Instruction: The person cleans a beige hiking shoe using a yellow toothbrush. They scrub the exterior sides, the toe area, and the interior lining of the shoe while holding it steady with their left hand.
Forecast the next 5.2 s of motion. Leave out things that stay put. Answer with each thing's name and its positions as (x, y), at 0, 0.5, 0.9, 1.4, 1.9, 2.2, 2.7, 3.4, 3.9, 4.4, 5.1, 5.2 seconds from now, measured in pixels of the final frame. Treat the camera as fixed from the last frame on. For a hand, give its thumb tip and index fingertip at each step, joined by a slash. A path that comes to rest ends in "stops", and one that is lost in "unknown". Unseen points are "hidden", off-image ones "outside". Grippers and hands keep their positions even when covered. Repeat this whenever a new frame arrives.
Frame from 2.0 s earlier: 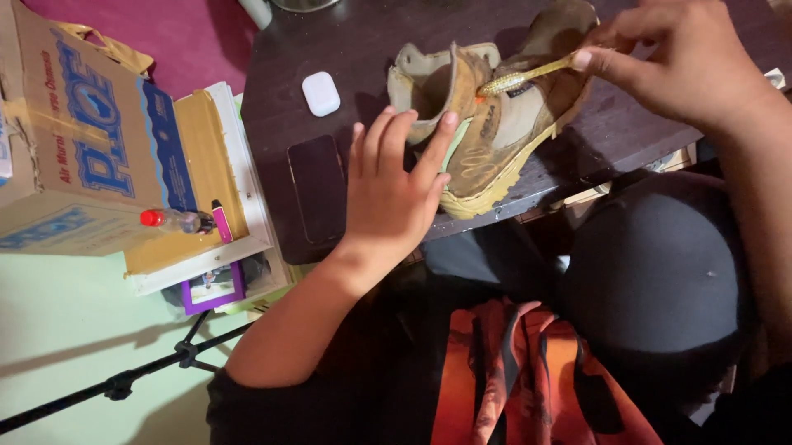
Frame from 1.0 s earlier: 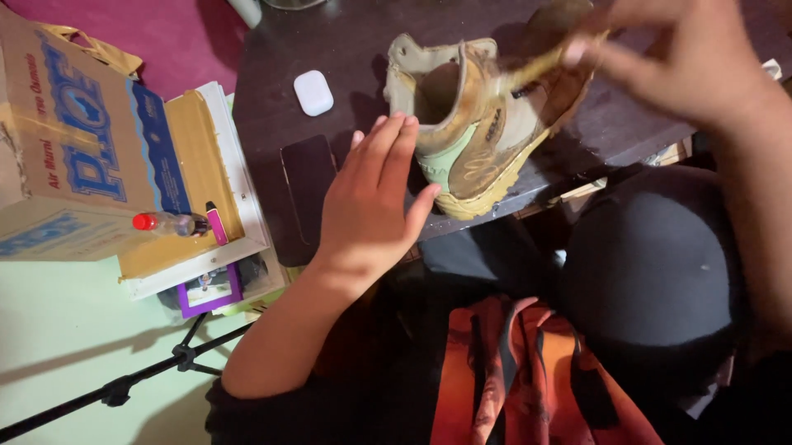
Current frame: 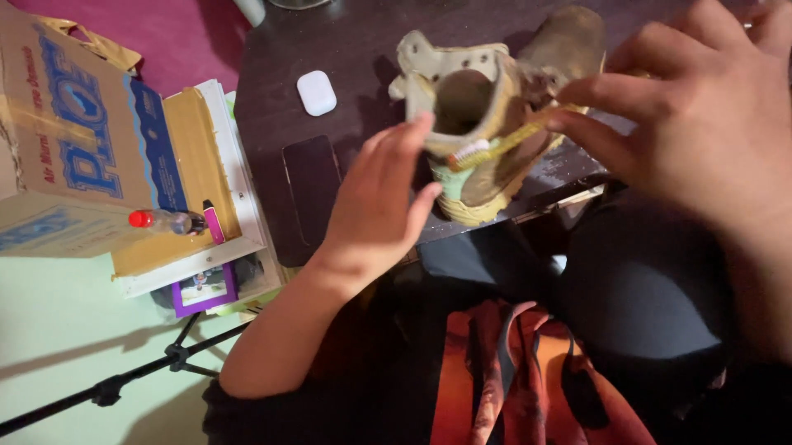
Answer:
beige hiking boot: (493, 114) (487, 106) (484, 105) (484, 112) (470, 114) (483, 111) (469, 108) (466, 109) (473, 110) (470, 110) (485, 123) (489, 126)
yellow toothbrush: (532, 127) (575, 121) (587, 115) (596, 147) (609, 126) (611, 135) (569, 152) (602, 118) (619, 153) (617, 128) (568, 132) (567, 133)
left hand: (440, 186)/(433, 125) (448, 177)/(455, 143) (453, 179)/(477, 145) (475, 174)/(467, 165) (462, 170)/(461, 130) (476, 197)/(488, 149) (465, 190)/(488, 134) (486, 217)/(486, 136) (477, 218)/(506, 161) (473, 217)/(499, 158) (500, 228)/(467, 189) (505, 227)/(459, 190)
right hand: (536, 113)/(571, 91) (595, 110)/(611, 87) (614, 116)/(622, 86) (628, 137)/(651, 92) (646, 116)/(669, 80) (648, 115)/(675, 95) (599, 137)/(614, 120) (637, 105)/(658, 92) (670, 120)/(679, 101) (647, 98)/(660, 70) (566, 130)/(578, 95) unknown

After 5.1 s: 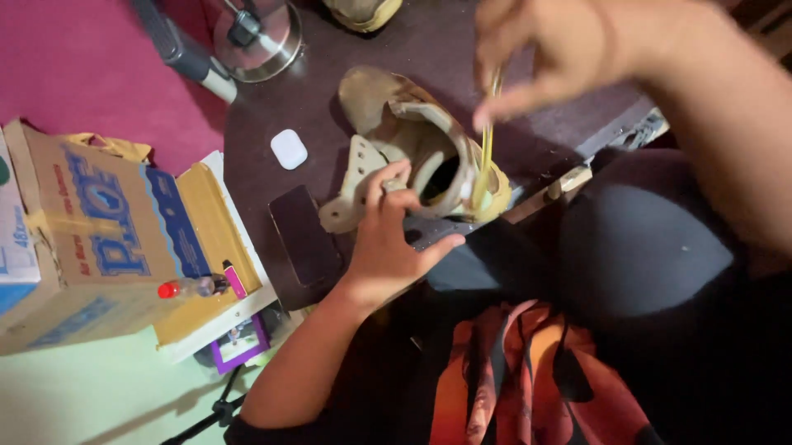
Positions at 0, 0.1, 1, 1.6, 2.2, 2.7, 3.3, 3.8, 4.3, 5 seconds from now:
beige hiking boot: (418, 148) (422, 150) (419, 158) (419, 154) (413, 156) (409, 166) (459, 166) (460, 163) (415, 157) (416, 168)
yellow toothbrush: (486, 142) (485, 143) (473, 151) (486, 123) (452, 158) (443, 191) (585, 38) (457, 150) (474, 178) (439, 84)
left hand: (458, 239)/(415, 211) (463, 238)/(409, 213) (438, 231)/(402, 205) (437, 232)/(418, 207) (445, 242)/(409, 194) (445, 241)/(424, 193) (472, 266)/(468, 290) (470, 261)/(464, 257) (446, 229)/(421, 214) (419, 230)/(411, 181)

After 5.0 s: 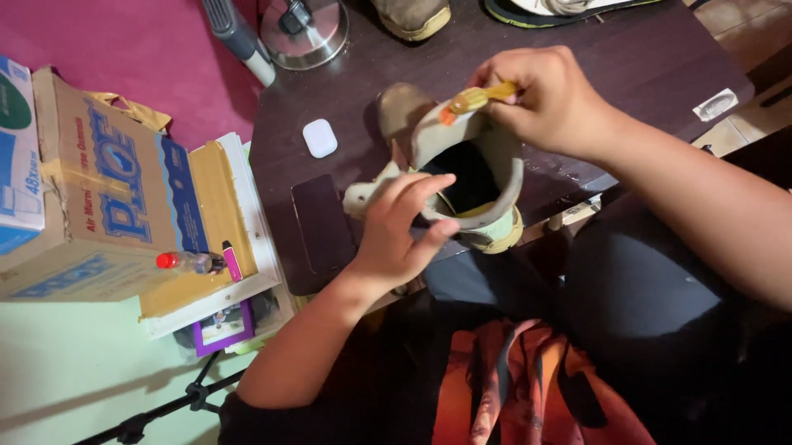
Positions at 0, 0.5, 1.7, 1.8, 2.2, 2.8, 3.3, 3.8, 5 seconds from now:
beige hiking boot: (455, 167) (454, 169) (457, 165) (455, 166) (452, 172) (449, 167) (472, 141) (461, 123) (504, 112)
yellow toothbrush: (489, 94) (472, 98) (546, 91) (545, 94) (576, 30) outside outside (502, 18) (556, 1)
left hand: (453, 223)/(450, 177) (418, 185)/(400, 133) (425, 191)/(426, 150) (424, 192)/(425, 150) (425, 190)/(422, 146) (419, 191)/(418, 160) (448, 153)/(434, 115) (432, 89)/(412, 30) (497, 87)/(481, 16)
right hand: (487, 101)/(512, 107) (463, 132)/(502, 120) (572, 80)/(569, 84) (572, 85)/(567, 77) (606, 46)/(599, 35) outside outside outside/(521, 12) outside

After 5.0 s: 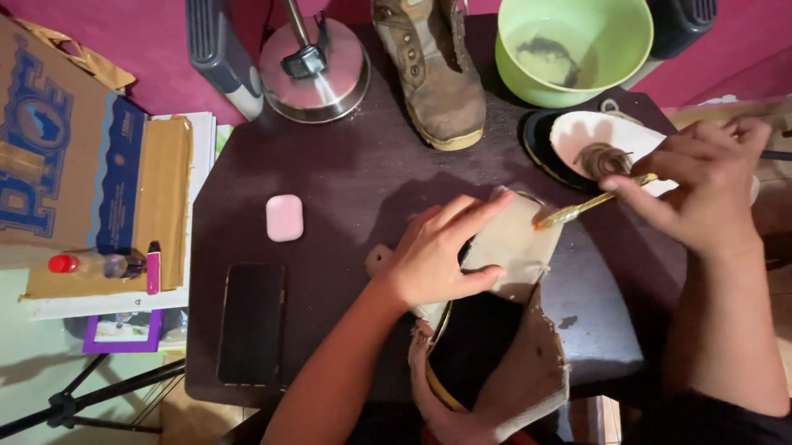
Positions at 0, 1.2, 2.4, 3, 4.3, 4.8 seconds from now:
beige hiking boot: (495, 315) (493, 303) (498, 301) (500, 307) (521, 299) (530, 294)
yellow toothbrush: (596, 200) (514, 235) (568, 187) (562, 251) (651, 213) (603, 150)
left hand: (498, 272)/(509, 196) (498, 280)/(495, 180) (496, 271)/(507, 183) (499, 297)/(517, 220) (498, 249)/(531, 243) (519, 251)/(498, 252)
right hand: (592, 198)/(623, 190) (534, 226)/(568, 215) (572, 190)/(605, 184) (570, 241)/(594, 226) (684, 205)/(664, 159) (637, 206)/(612, 204)

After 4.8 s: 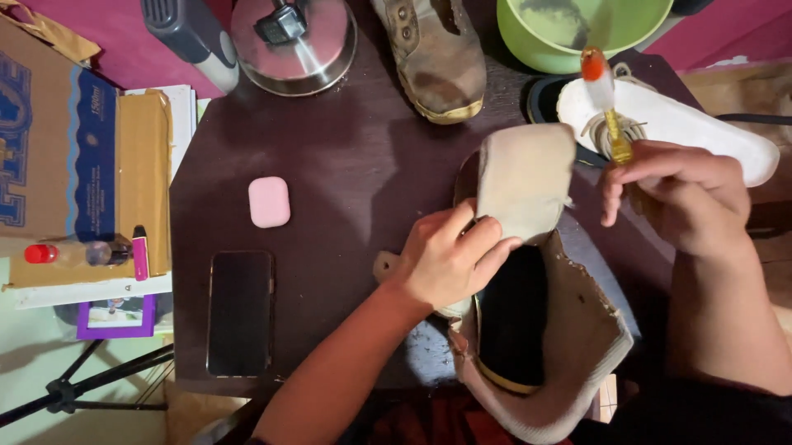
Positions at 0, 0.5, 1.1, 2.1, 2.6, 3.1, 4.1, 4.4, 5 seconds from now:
yellow toothbrush: (613, 124) (703, 184) (645, 225) (593, 229) (605, 234) (579, 206) (635, 211) (656, 199) (657, 192)
left hand: (518, 238)/(495, 239) (492, 230)/(508, 212) (497, 245)/(514, 214) (485, 292)/(520, 208) (491, 287)/(522, 212) (510, 284)/(520, 182) (502, 279)/(520, 183) (504, 279)/(518, 183) (509, 277)/(518, 182)
right hand: (648, 186)/(620, 184) (746, 199)/(769, 187) (603, 236)/(597, 228) (585, 235)/(576, 223) (599, 246)/(595, 232) (564, 220)/(556, 210) (610, 227)/(601, 213) (623, 215)/(613, 206) (613, 213)/(602, 204)

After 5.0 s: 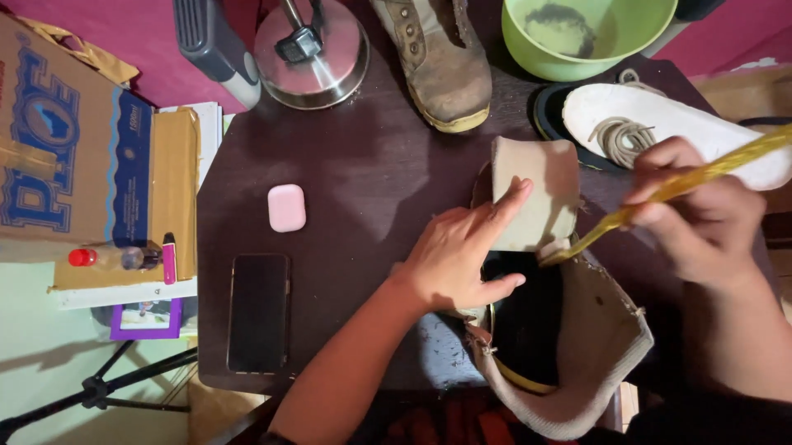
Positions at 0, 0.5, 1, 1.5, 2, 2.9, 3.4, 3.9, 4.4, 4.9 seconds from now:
yellow toothbrush: (662, 194) (671, 208) (656, 199) (650, 208) (636, 204) (640, 201) (608, 194) (604, 201) (622, 205) (653, 174)
left hand: (517, 279)/(525, 185) (518, 280)/(526, 186) (519, 281)/(526, 186) (518, 281)/(527, 188) (518, 281)/(528, 187) (517, 281)/(525, 187) (519, 284)/(526, 187) (519, 285)/(526, 185) (531, 264)/(523, 189) (523, 278)/(530, 201)
right hand: (618, 215)/(608, 207) (622, 223)/(611, 213) (608, 222)/(598, 212) (600, 226)/(592, 215) (595, 222)/(586, 211) (630, 216)/(621, 212) (602, 204)/(588, 200) (594, 206)/(582, 201) (588, 221)/(580, 209) (633, 184)/(623, 179)

